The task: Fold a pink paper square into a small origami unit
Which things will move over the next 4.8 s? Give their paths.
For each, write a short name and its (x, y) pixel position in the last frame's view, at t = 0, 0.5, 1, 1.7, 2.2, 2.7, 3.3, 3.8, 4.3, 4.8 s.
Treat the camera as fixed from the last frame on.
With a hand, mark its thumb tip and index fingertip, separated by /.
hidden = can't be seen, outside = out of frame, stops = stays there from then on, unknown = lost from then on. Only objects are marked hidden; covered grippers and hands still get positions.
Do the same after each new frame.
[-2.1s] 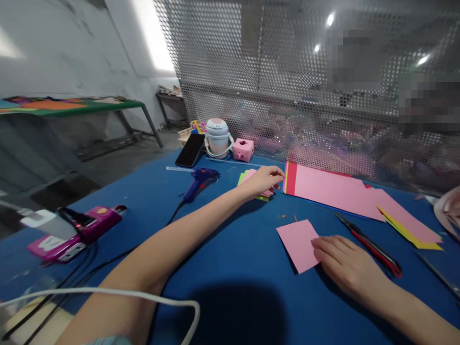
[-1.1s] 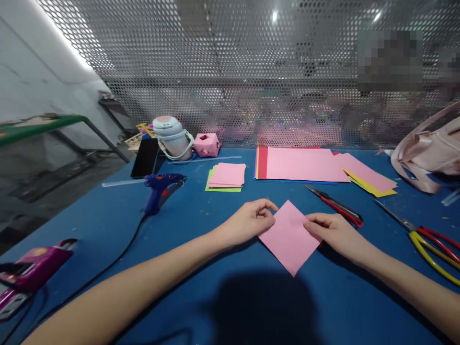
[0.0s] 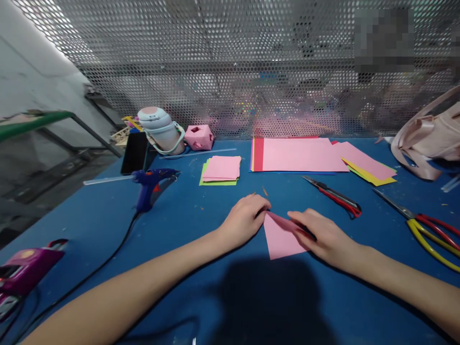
left hand: (264, 210)/(271, 212) (266, 219)/(269, 224) (270, 233)/(276, 232) (270, 217)/(275, 211) (274, 222)/(278, 199) (269, 227)/(278, 199) (268, 221)/(278, 214) (267, 226)/(271, 228) (262, 227)/(267, 232) (261, 227)/(267, 233)
right hand: (300, 230)/(285, 217) (296, 243)/(282, 239) (294, 240)/(281, 237) (296, 234)/(292, 237) (295, 220)/(293, 215) (301, 221)/(298, 219) (301, 226)/(300, 232) (299, 241)/(294, 247) (297, 247)/(292, 252) (297, 249)/(293, 254)

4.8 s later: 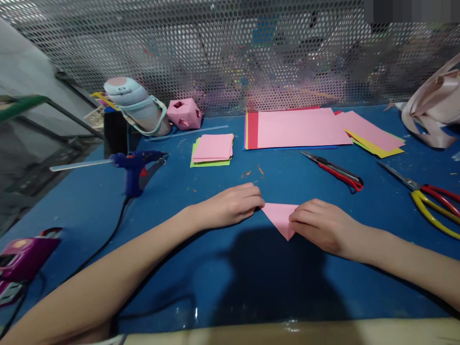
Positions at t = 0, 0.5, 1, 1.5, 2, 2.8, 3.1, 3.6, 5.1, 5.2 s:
pink paper square: (281, 218) (280, 218) (279, 217) (282, 217) (282, 217) (276, 209) (285, 216) (291, 216) stops
left hand: (257, 206)/(264, 211) (257, 204)/(262, 209) (261, 202)/(267, 207) (277, 228)/(269, 225) (265, 216)/(260, 223) (284, 247)/(281, 248) (285, 247)/(285, 247) (290, 234)/(279, 240) (281, 226)/(270, 209) (281, 215)/(274, 209)
right hand: (295, 226)/(291, 230) (301, 232)/(292, 236) (294, 232)/(293, 235) (295, 236)/(297, 240) (299, 235)/(294, 239) (285, 232)/(267, 216) (299, 231)/(290, 210) (311, 226)/(309, 206) (302, 225)/(300, 202) (301, 218)/(300, 200)

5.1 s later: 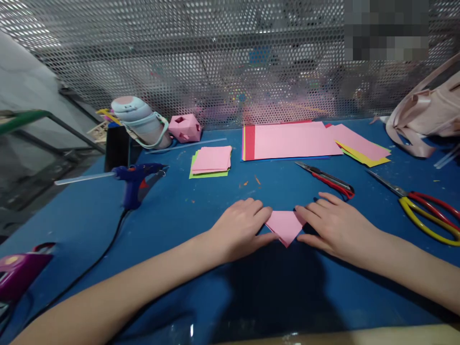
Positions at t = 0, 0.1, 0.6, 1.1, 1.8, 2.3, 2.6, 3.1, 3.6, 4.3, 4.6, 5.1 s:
pink paper square: (285, 225) (287, 224) (283, 206) (277, 221) (276, 221) (274, 227) (277, 221) (286, 221) (281, 223) (279, 224) (278, 222) (281, 226)
left hand: (277, 235)/(267, 218) (277, 224)/(271, 218) (271, 211)/(273, 209) (257, 201)/(261, 206) (261, 211)/(259, 215) (270, 217)/(271, 218) (262, 210)/(260, 210) (271, 217)/(268, 223) (276, 214)/(277, 204) (275, 219)/(276, 208) (278, 217)/(279, 202) (278, 219)/(277, 210)
right hand: (298, 234)/(295, 211) (297, 226)/(296, 209) (295, 204)/(291, 183) (296, 214)/(285, 216) (295, 222)/(289, 225) (284, 221)/(274, 217) (300, 218)/(295, 221) (300, 203)/(291, 191) (293, 208)/(287, 193) (290, 223)/(283, 203) (288, 218)/(284, 208) (288, 213)/(284, 212)

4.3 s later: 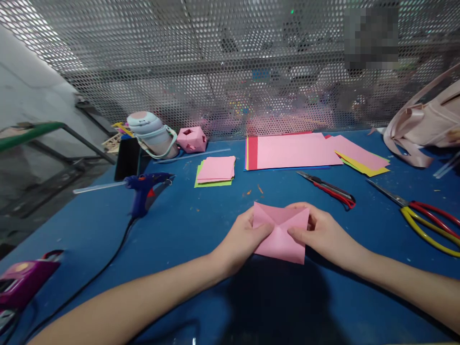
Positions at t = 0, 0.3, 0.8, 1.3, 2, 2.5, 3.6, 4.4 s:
pink paper square: (281, 233) (280, 231) (283, 235) (286, 246) (289, 250) (290, 250) (287, 253) (286, 251)
left hand: (277, 228)/(278, 217) (280, 226)/(281, 211) (280, 228)/(279, 219) (278, 230)/(283, 225) (285, 233)/(285, 245) (285, 234)/(286, 244) (280, 233)/(275, 244) (282, 227)/(281, 245)
right hand: (292, 232)/(285, 212) (290, 227)/(286, 217) (290, 221)/(286, 221) (292, 222)/(281, 213) (286, 227)/(298, 232) (285, 223)/(292, 234) (290, 229)/(290, 239) (290, 230)/(274, 219)

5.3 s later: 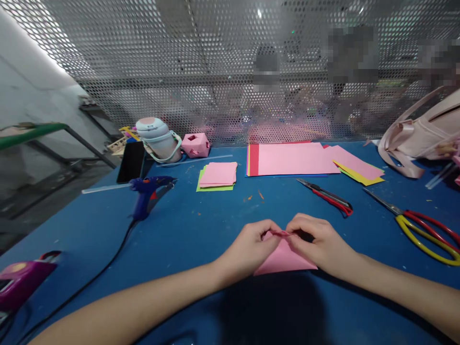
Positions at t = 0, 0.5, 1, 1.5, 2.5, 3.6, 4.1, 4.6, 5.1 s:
left hand: (277, 236)/(285, 240) (273, 244)/(287, 241) (284, 238)/(287, 238) (278, 236)/(285, 239) (289, 237)/(287, 242) (284, 236)/(283, 238) (281, 240)/(286, 244) (278, 239)/(288, 243) (279, 234)/(286, 234)
right hand: (291, 235)/(287, 240) (295, 240)/(283, 245) (291, 243)/(277, 247) (286, 236)/(289, 240) (287, 236)/(289, 243) (292, 231)/(285, 240) (291, 238)/(288, 248) (288, 239)/(286, 249) (290, 232)/(289, 242)

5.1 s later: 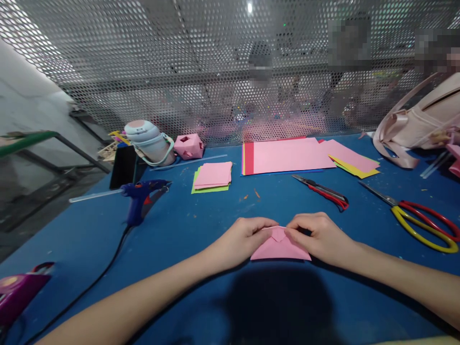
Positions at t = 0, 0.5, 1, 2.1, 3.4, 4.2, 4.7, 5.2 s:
pink paper square: (280, 244) (278, 257) (278, 255) (255, 203) (258, 215) (256, 217) (257, 215) (258, 219)
left hand: (275, 231)/(283, 231) (277, 241)/(278, 249) (275, 243)/(294, 246) (247, 202)/(242, 202) (251, 211)/(254, 215) (252, 203)/(252, 216) (252, 204)/(246, 218) (252, 203)/(256, 216)
right hand: (286, 229)/(286, 239) (283, 239)/(284, 250) (286, 241)/(282, 248) (259, 193)/(261, 180) (258, 200)/(261, 202) (260, 204)/(260, 209) (262, 182)/(259, 192) (262, 205)/(257, 211)

